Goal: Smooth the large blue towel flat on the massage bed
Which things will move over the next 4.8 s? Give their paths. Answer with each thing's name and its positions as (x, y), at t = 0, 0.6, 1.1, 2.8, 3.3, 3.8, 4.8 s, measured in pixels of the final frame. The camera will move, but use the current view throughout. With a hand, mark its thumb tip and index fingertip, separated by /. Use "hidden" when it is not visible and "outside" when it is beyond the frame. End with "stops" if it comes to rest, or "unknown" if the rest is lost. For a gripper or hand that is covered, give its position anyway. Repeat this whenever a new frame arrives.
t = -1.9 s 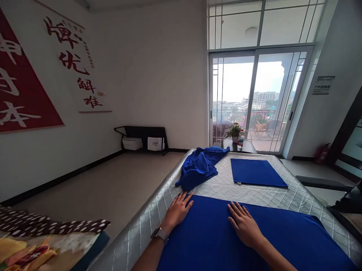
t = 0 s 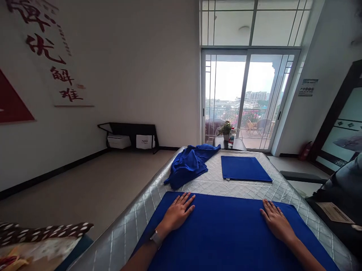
large blue towel: (227, 230) (234, 231) (232, 228) (227, 225) (226, 220) (223, 211) (223, 225)
left hand: (194, 207)/(196, 196) (192, 206)/(194, 196) (233, 209)/(231, 199) (177, 200)/(174, 190) (175, 201)/(176, 192) unknown
right hand: (261, 212)/(262, 201) (281, 215)/(278, 205) (230, 212)/(228, 199) (289, 219)/(286, 208) (287, 218)/(283, 208) (283, 216)/(281, 206) (269, 207)/(267, 200)

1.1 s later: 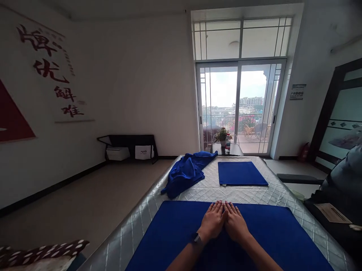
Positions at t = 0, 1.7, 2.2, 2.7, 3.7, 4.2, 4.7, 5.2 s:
large blue towel: (227, 233) (223, 232) (222, 226) (220, 217) (219, 232) (217, 232) (220, 235) (228, 237)
left hand: (228, 214)/(226, 204) (173, 208)/(171, 199) (171, 209)/(172, 200) unknown
right hand: (225, 217)/(223, 204) (285, 222)/(282, 211) (282, 221)/(279, 210) (279, 218)/(276, 208) (263, 210)/(262, 203) (215, 212)/(217, 202) (263, 212)/(263, 202) (270, 213)/(270, 203)

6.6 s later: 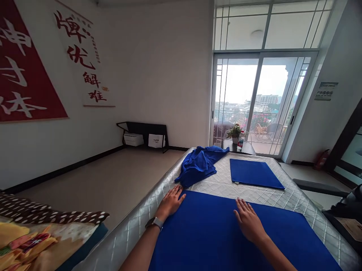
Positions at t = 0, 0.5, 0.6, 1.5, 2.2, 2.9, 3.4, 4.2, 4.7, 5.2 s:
large blue towel: (236, 232) (239, 234) (243, 236) (236, 231) (235, 231) (237, 234) (237, 235) (240, 230) (239, 234) (237, 235)
left hand: (185, 195)/(183, 188) (186, 194)/(184, 187) (192, 194)/(192, 187) (198, 198)/(195, 189) (189, 197)/(188, 189) (179, 195)/(176, 187) (234, 212)/(232, 200) (189, 200)/(186, 191) (188, 201)/(185, 192) (241, 211)/(238, 199)
right hand: (236, 210)/(237, 200) (251, 213)/(252, 202) (250, 213)/(252, 202) (250, 213)/(252, 202) (239, 214)/(240, 203) (291, 223)/(291, 213) (294, 229)/(290, 219) (255, 215)/(253, 205) (247, 216)/(248, 204) (265, 218)/(267, 206)

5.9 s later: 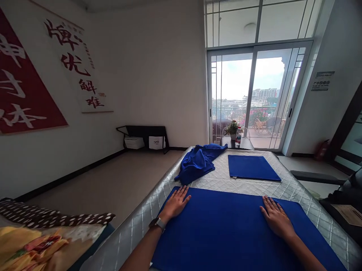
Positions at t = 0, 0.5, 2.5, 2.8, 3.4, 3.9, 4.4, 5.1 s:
left hand: (190, 197)/(188, 188) (181, 195)/(179, 187) (178, 199)/(175, 190) (182, 197)/(177, 188) (230, 204)/(228, 194) (211, 200)/(209, 191) (184, 196)/(182, 187) (231, 215)/(230, 202)
right hand: (261, 210)/(263, 199) (292, 218)/(289, 209) (291, 214)/(292, 204) unknown

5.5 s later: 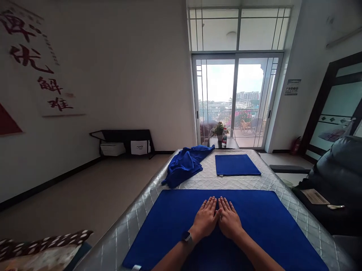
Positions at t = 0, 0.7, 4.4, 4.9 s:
large blue towel: (221, 224) hidden (215, 214) (222, 214)

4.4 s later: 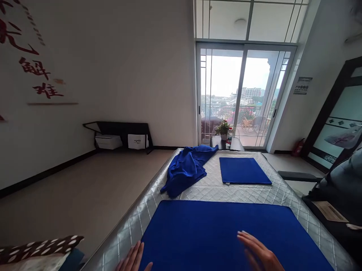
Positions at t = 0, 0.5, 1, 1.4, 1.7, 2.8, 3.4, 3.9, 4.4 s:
large blue towel: (223, 235) (231, 235) (228, 234) (226, 231) (231, 234) (227, 234) (227, 233) (226, 229) (226, 219)

